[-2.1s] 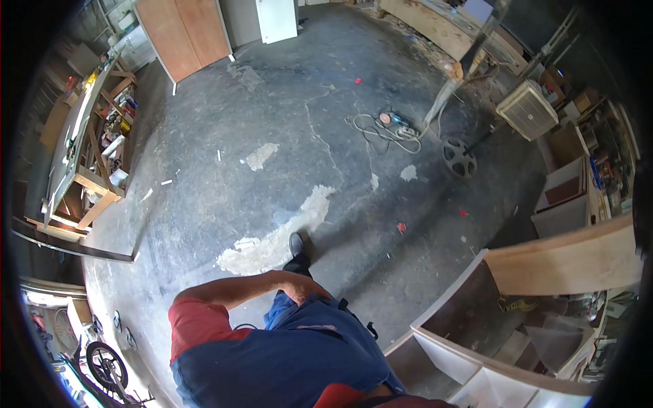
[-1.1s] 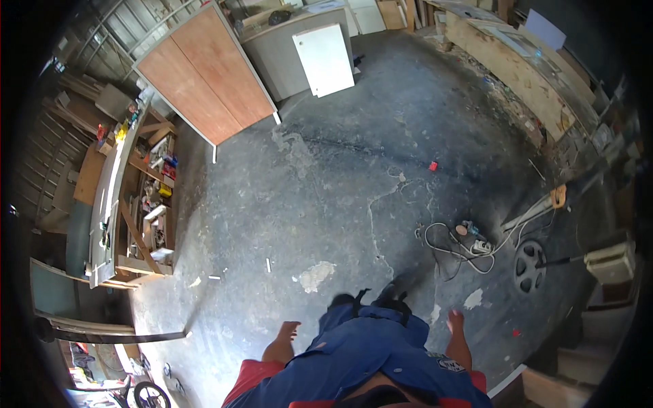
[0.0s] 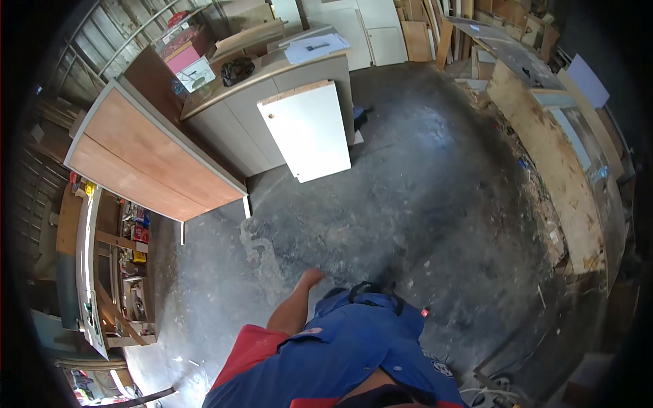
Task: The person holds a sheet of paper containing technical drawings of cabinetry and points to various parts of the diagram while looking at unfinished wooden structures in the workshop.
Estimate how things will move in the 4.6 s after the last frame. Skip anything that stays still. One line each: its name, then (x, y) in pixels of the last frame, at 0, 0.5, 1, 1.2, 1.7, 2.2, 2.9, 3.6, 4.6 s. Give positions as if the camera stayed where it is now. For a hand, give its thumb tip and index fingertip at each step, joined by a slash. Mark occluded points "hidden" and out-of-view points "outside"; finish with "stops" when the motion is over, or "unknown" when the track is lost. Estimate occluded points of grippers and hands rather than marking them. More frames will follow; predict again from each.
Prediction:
white paper sheet with cabinet drawing: (317, 47) (317, 47) (317, 47) (317, 47) (317, 47) (328, 51) (332, 50) (394, 76) (482, 138)
left hand: (326, 274)/(321, 270) (334, 222)/(334, 226) (353, 124)/(348, 125) (331, 151)/(327, 153) (396, 164)/(397, 165) (400, 165)/(398, 168) (415, 171)/(412, 173) (413, 69)/(401, 86) (487, 124)/(485, 127)
right hand: (408, 339)/(409, 341) (451, 178)/(452, 179) (411, 113)/(411, 116) (384, 79)/(383, 79) (344, 38)/(342, 34) (343, 44)/(342, 39) (348, 44)/(342, 41) (405, 63)/(404, 65) (437, 108)/(437, 113)

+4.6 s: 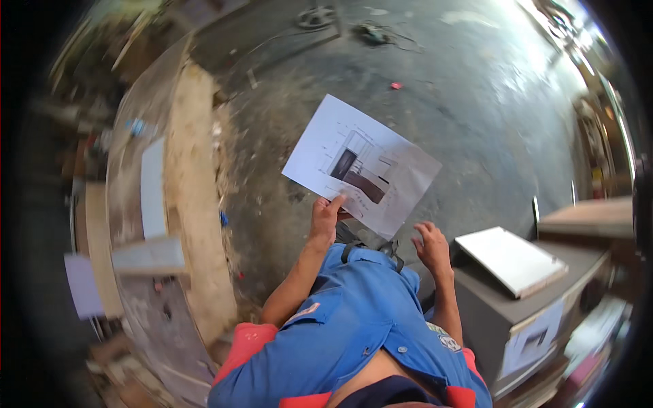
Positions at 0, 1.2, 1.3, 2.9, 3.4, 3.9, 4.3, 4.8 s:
white paper sheet with cabinet drawing: (361, 167) (340, 171) (332, 177) (345, 152) (387, 152) (383, 147) (373, 148) (369, 149)
left hand: (342, 192)/(345, 190) (344, 200)/(341, 196) (343, 193)/(340, 189) (340, 174)/(342, 165) (370, 163)/(372, 161) (361, 152)/(364, 153) (354, 146)/(358, 147) (351, 151)/(353, 151)
right hand: (413, 236)/(416, 225) (419, 202)/(418, 202) (409, 174)/(410, 174) unknown

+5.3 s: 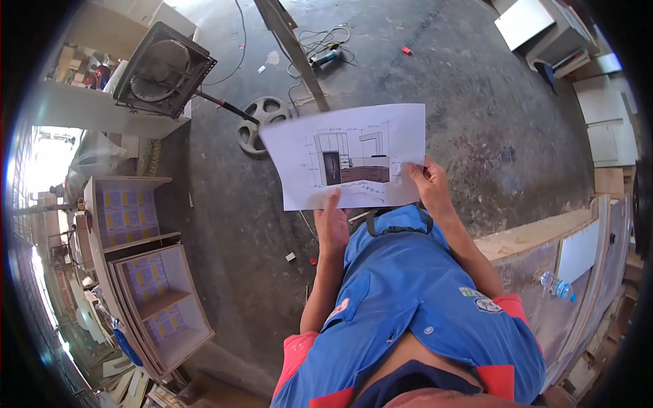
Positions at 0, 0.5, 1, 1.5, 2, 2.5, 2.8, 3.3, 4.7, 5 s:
white paper sheet with cabinet drawing: (350, 158) (394, 161) (418, 173) (424, 170) (435, 164) stops
left hand: (335, 188)/(335, 178) (328, 181)/(328, 170) (365, 167)/(369, 164) (375, 171)/(379, 169) (380, 168)/(384, 164) (383, 171)/(388, 169) (382, 171)/(387, 169) (384, 172)/(387, 169) (395, 264)/(406, 234) (399, 261)/(408, 232)
right hand: (408, 162)/(404, 156) (450, 172)/(446, 164) (471, 175)/(465, 168) (469, 226)/(471, 226) (483, 195)/(469, 186) (480, 186)/(474, 179) (467, 188)/(466, 183) (465, 187)/(461, 186) (465, 182)/(462, 178) (464, 182)/(461, 178)

